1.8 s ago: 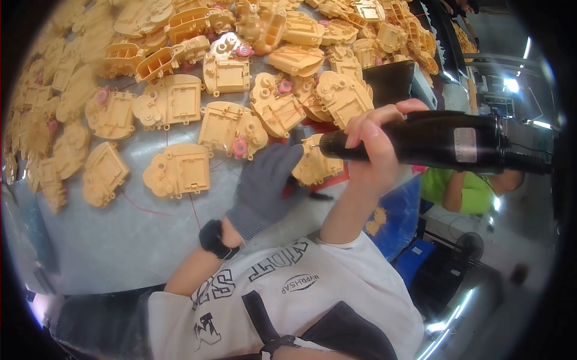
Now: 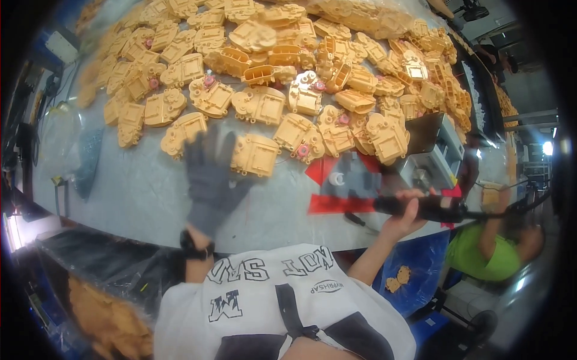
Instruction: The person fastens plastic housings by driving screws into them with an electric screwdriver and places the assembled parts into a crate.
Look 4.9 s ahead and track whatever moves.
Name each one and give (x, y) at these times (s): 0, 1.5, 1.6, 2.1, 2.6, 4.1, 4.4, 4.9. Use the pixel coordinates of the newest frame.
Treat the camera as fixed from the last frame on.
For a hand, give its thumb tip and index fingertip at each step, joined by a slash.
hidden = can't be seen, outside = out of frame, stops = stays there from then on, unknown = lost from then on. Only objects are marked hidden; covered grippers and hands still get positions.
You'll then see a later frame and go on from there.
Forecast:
black electric screwdriver: (424, 208) (466, 227) (466, 219) (468, 222) (445, 231) (443, 216) (466, 198) (424, 223)
tan plastic housing: (254, 155) (360, 177) (361, 179) (358, 177) stops
left hand: (247, 176)/(231, 135) (340, 204)/(355, 159) (336, 215)/(352, 168) (328, 205)/(343, 172) stops
right hand: (415, 200)/(432, 187) (473, 236)/(485, 218) (469, 219)/(483, 207) (472, 235)/(487, 204) (452, 264)/(467, 206) (451, 241)/(461, 191) (476, 198)/(478, 183) (424, 259)/(445, 190)

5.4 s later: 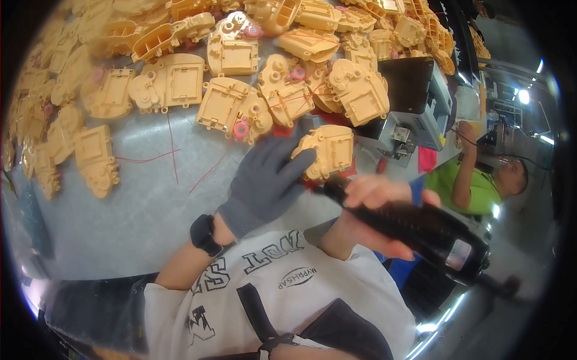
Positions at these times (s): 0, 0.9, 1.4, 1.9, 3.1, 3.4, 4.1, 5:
black electric screwdriver: (410, 227) (455, 217) (438, 220) (433, 155) (429, 189) (438, 199) (432, 213) (433, 219)
tan plastic housing: (324, 152) (324, 153) (325, 151) (321, 153) (99, 326) hidden hidden hidden
tan plastic housing: (96, 160) (96, 160) (96, 160) (96, 160) (96, 160) (96, 160) (334, 149) (321, 149)
left hand: (297, 185)/(310, 151) (291, 186)/(305, 151) (290, 180)/(303, 154) (283, 175)/(288, 162) (113, 329)/(101, 313) (124, 308)/(73, 259) (325, 184)/(346, 147) (296, 186)/(306, 146)
right hand: (407, 268)/(436, 191) (463, 248)/(478, 202) (446, 258)/(467, 187) (440, 197)/(431, 108) (466, 220)/(457, 190) (451, 219)/(454, 171) (447, 234)/(450, 196) (437, 264)/(458, 188)

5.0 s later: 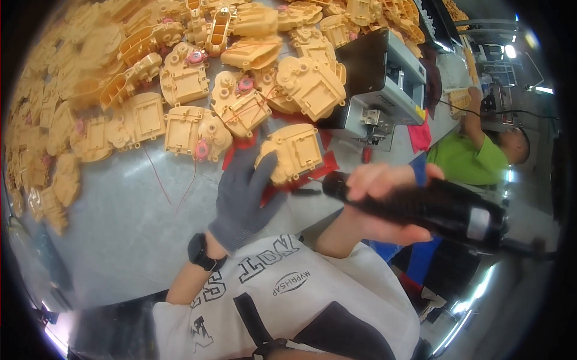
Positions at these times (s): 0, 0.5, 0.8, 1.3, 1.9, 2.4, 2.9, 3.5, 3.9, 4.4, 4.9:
black electric screwdriver: (417, 205) (411, 178) (404, 175) (449, 187) (404, 220) (380, 215) (382, 208) (432, 179) (401, 181) (386, 137) (373, 121)
right hand: (428, 256)/(441, 164) (411, 219)/(413, 136) (399, 216)/(404, 132) (469, 219)/(470, 161) (419, 269)/(440, 174) (377, 262)/(400, 170) (368, 247)/(384, 156) (448, 204)/(447, 149) (415, 239)/(426, 120) (394, 181)/(383, 86) (367, 157)/(366, 75)

